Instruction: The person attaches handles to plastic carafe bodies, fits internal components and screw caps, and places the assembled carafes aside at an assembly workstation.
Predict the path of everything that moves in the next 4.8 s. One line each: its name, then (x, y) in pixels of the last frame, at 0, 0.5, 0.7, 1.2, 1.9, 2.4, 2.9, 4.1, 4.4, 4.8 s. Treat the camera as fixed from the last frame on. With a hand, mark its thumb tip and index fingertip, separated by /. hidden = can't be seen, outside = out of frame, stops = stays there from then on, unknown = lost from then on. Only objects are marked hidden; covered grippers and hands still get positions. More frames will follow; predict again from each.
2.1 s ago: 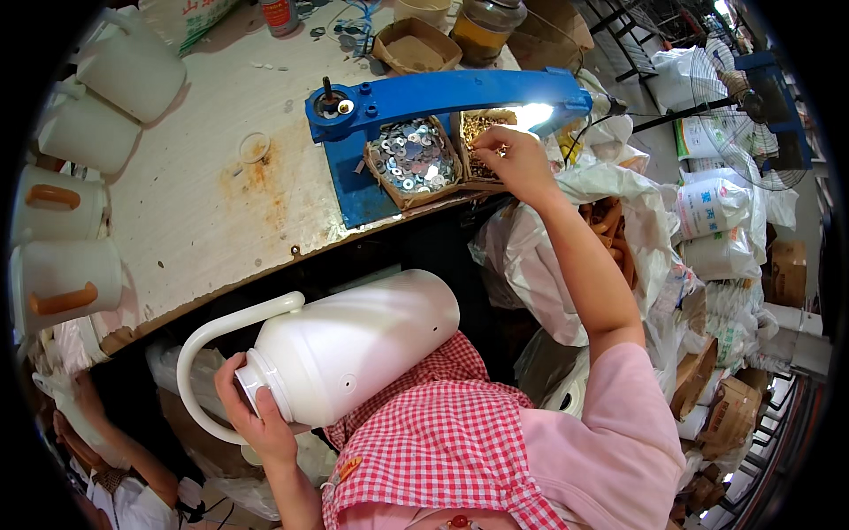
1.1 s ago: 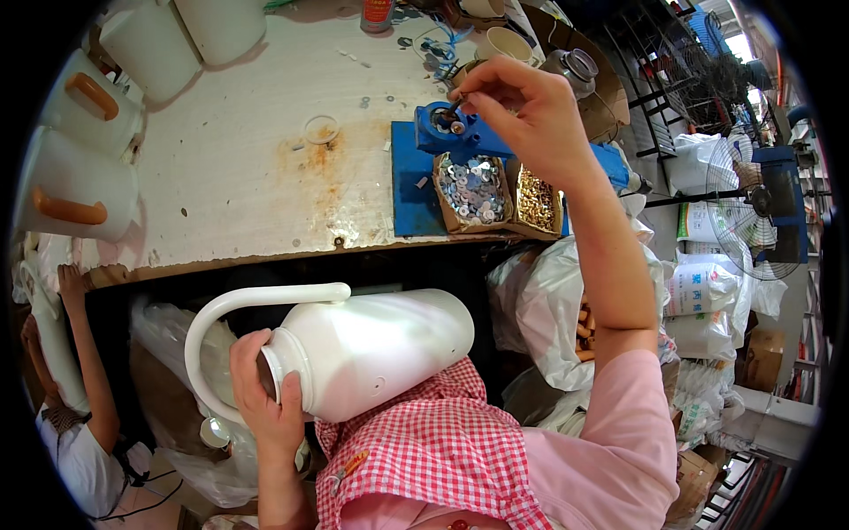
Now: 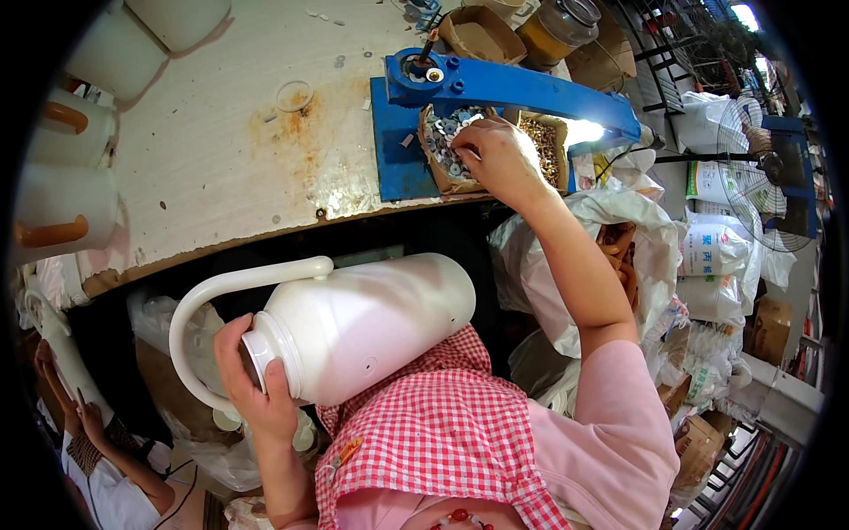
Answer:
white plastic carafe body: (361, 329) (363, 330) (364, 329) (359, 327) (360, 327) (275, 319) (354, 91) (505, 89) (497, 92) (483, 86)
small silver washer: hidden hidden hidden (492, 112) (442, 42) (448, 44) hidden hidden hidden hidden
left hand: (274, 359)/(247, 318) (278, 357)/(248, 319) (273, 357)/(247, 317) (281, 351)/(249, 313) (284, 354)/(251, 316) (123, 402)/(126, 370) (140, 130)/(176, 116) (322, 42)/(314, 6) (405, 45)/(396, 4) (391, 34)/(380, 3)
right hand: (462, 151)/(460, 143) (464, 150)/(464, 145) (458, 150)/(459, 145) (495, 114)/(493, 105) (460, 48)/(453, 40) (433, 243)/(423, 225) (542, 58)/(512, 52) (613, 108)/(596, 100) (609, 208)/(616, 202) (583, 272)/(580, 257)

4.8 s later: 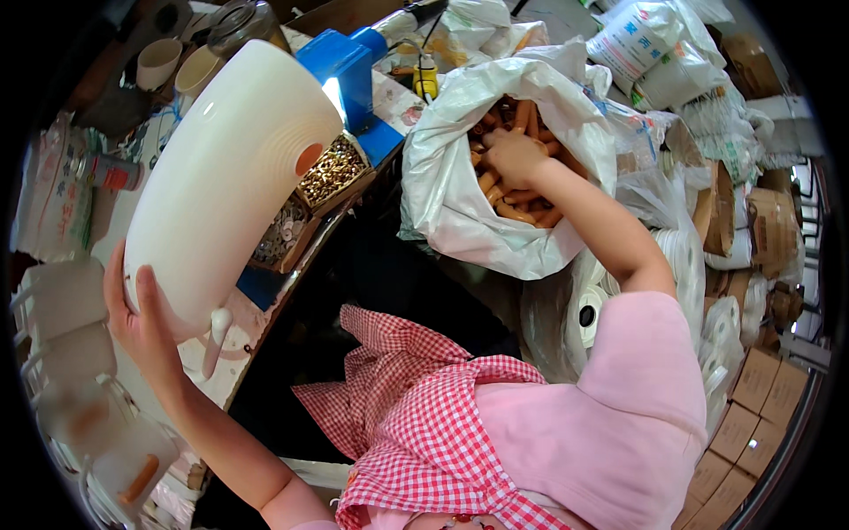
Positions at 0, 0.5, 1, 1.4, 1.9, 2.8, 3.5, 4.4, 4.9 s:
white plastic carafe body: (225, 183) (229, 180) (213, 188) (209, 208) (205, 218) (206, 250) (180, 261) (194, 265) (207, 228)
orange plastic handle: hidden (530, 158) (453, 286) (431, 337) (372, 227) (153, 216) (130, 234) (150, 235) (168, 180)
left hand: (138, 265)/(122, 244) (141, 258)/(124, 237) (176, 234)/(139, 216) (176, 243)/(146, 229) (176, 243)/(141, 234) (169, 238)/(139, 224) (169, 248)/(135, 236) (182, 249)/(148, 227) (179, 248)/(135, 231)
right hand: (510, 176)/(496, 165) (543, 162)/(551, 156) (450, 259)/(428, 258) (476, 360)/(468, 354) (363, 246)/(355, 223) (124, 233)/(139, 204) (136, 263)/(144, 223) (151, 259)/(157, 221) (330, 20)/(346, 1)

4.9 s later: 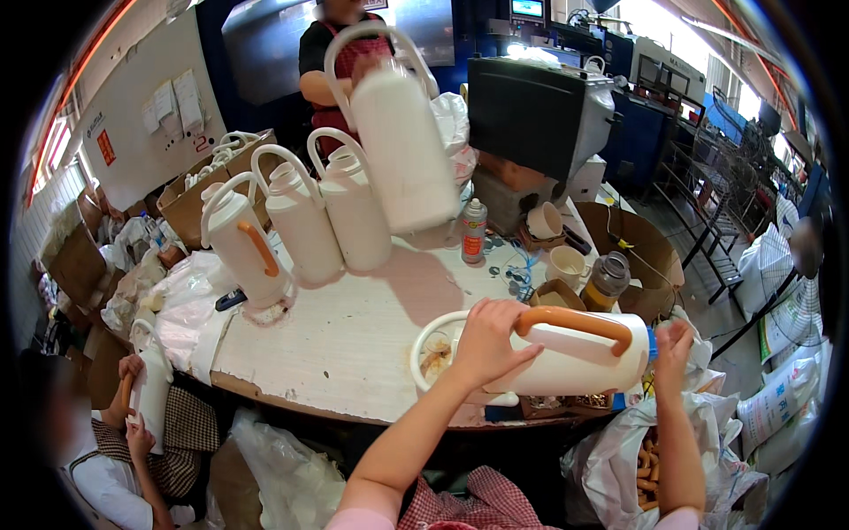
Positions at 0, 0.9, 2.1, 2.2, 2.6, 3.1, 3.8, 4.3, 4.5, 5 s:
white plastic carafe body: (564, 358) (549, 352) (397, 430) (404, 426) stops
orange plastic handle: (574, 321) (547, 283) (370, 391) (373, 388) (362, 390) (358, 393) stops
small brass rivet: hidden hidden hidden hidden (551, 325) (521, 331) stops
small silver washer: hidden hidden hidden hidden hidden hidden hidden (547, 362) (537, 321) (525, 327)
left hand: (536, 346)/(530, 309) (528, 292)/(517, 289) (349, 409)/(334, 399) (349, 407)/(334, 395) (339, 411)/(319, 397) (334, 412)/(313, 398) (317, 407)/(298, 389) (319, 413)/(301, 399) stops
right hand: (663, 328)/(670, 321) (610, 381)/(608, 377) (581, 366)/(574, 355) (592, 364)/(587, 354) (557, 331)/(555, 326) (528, 326)/(523, 323) (538, 376)/(537, 373) (550, 369)/(550, 364) (542, 328)/(546, 324) (535, 333)/(540, 329)

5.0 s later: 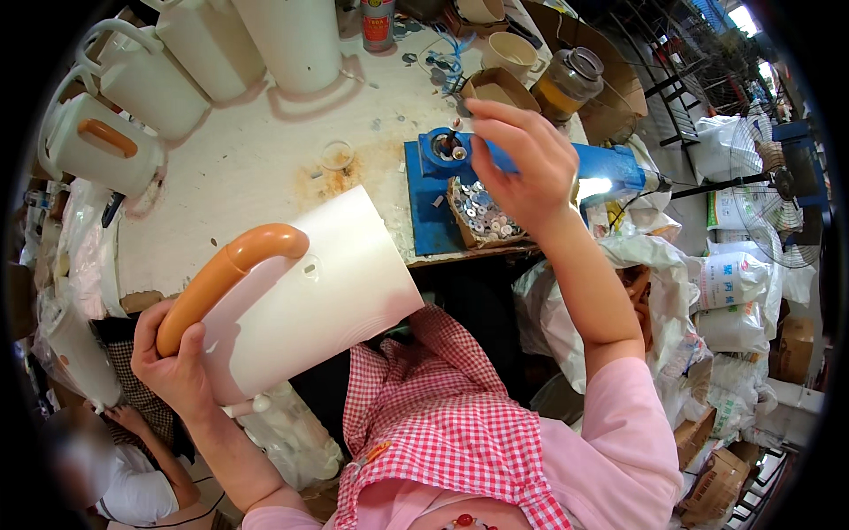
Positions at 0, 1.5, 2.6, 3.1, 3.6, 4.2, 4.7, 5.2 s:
white plastic carafe body: (309, 297) (531, 159) (514, 194) (523, 188) (471, 196) (485, 346) (555, 435) (556, 440)
orange plastic handle: (225, 269) (415, 67) (399, 89) (405, 94) (356, 75) (285, 341) (449, 381) (439, 408)
left hand: (194, 322)/(174, 309) (414, 77)/(376, 69) (421, 108)/(387, 93) (425, 114)/(390, 102) (375, 92)/(379, 76) (331, 352)/(330, 290) (443, 395)/(432, 373) (422, 425)/(417, 393)
right hand: (474, 135)/(484, 129) (502, 144)/(479, 136) (482, 134)/(461, 142) (484, 139)/(467, 145) (440, 157)/(451, 139) (612, 420)/(624, 419) (658, 428)/(668, 431) (575, 370)/(600, 318)

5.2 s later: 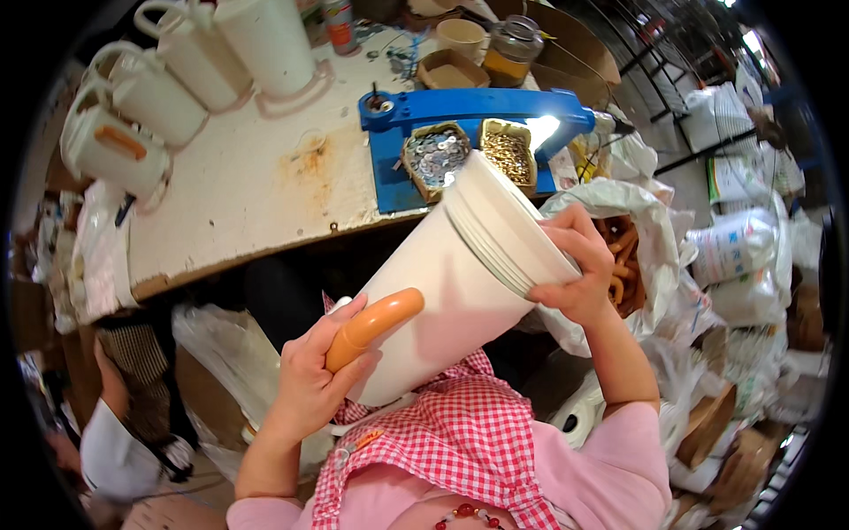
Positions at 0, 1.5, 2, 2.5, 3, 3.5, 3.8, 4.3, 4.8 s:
white plastic carafe body: (431, 298) (345, 302) (94, 235) (117, 229) stops
white plastic carafe body: (269, 40) (269, 40) (269, 40) (249, 37) (264, 277) (369, 322) (368, 319) (378, 320) (380, 317)
orange plastic handle: (371, 326) (281, 327) (112, 249) stops
white threaded base cap: (513, 221) (478, 190) (160, 250) (163, 245) (167, 241) stops
small brass rivet: hidden hidden hidden hidden hidden hidden hidden (481, 154) (364, 86)
left hand: (365, 354)/(357, 319) (291, 365)/(278, 327) (128, 250)/(127, 245) outside (78, 352)/(98, 358) (273, 319)/(261, 292) (281, 316)/(267, 289) (287, 313)/(273, 286) (294, 316)/(275, 286)
right hand: (521, 291)/(534, 230) (532, 157)/(477, 163) (494, 203)/(465, 214) (429, 247)/(411, 252) (384, 248)/(373, 241) (492, 240)/(494, 236) (491, 162)/(494, 160) (481, 154)/(486, 141) (374, 88)/(373, 69)

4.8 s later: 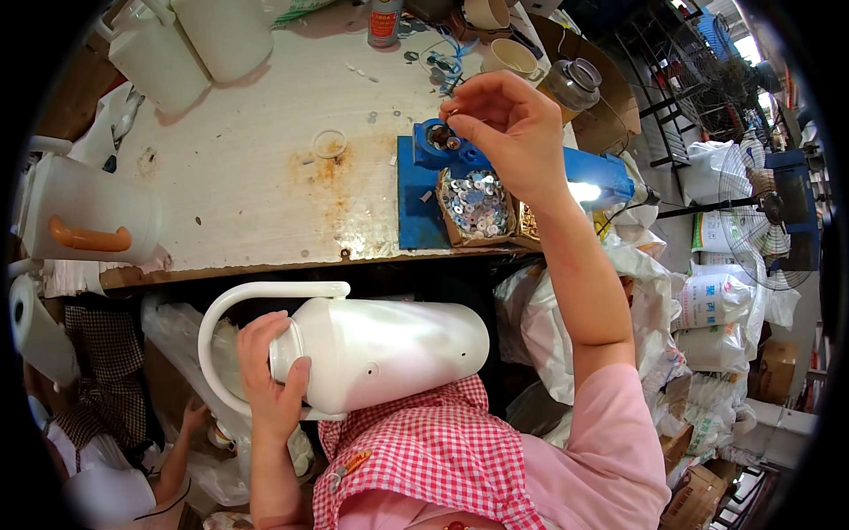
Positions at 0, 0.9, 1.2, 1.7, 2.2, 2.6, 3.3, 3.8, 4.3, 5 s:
white plastic carafe body: (385, 352) (380, 352) (382, 351) (384, 348) (382, 347) (342, 346) (394, 159) (485, 165) (482, 162) (521, 159)
small silver washer: hidden hidden hidden (479, 193) (455, 114) (451, 117) hidden hidden hidden hidden
left hand: (306, 362)/(286, 324) (302, 365)/(277, 319) (302, 362)/(279, 314) (305, 355)/(279, 314) (302, 347)/(281, 311) (209, 365)/(211, 339) (200, 154)/(222, 142) (339, 125)/(354, 119) (339, 118)/(357, 115) (446, 112)/(439, 76)
right hand: (455, 117)/(459, 93) (485, 189)/(484, 178) (476, 198)/(474, 195) (487, 197)/(486, 191) (467, 124)/(470, 120) (509, 212)/(507, 206) (522, 150)/(526, 126) (601, 178)/(603, 155) (596, 173)/(597, 153) (644, 296)/(638, 295)

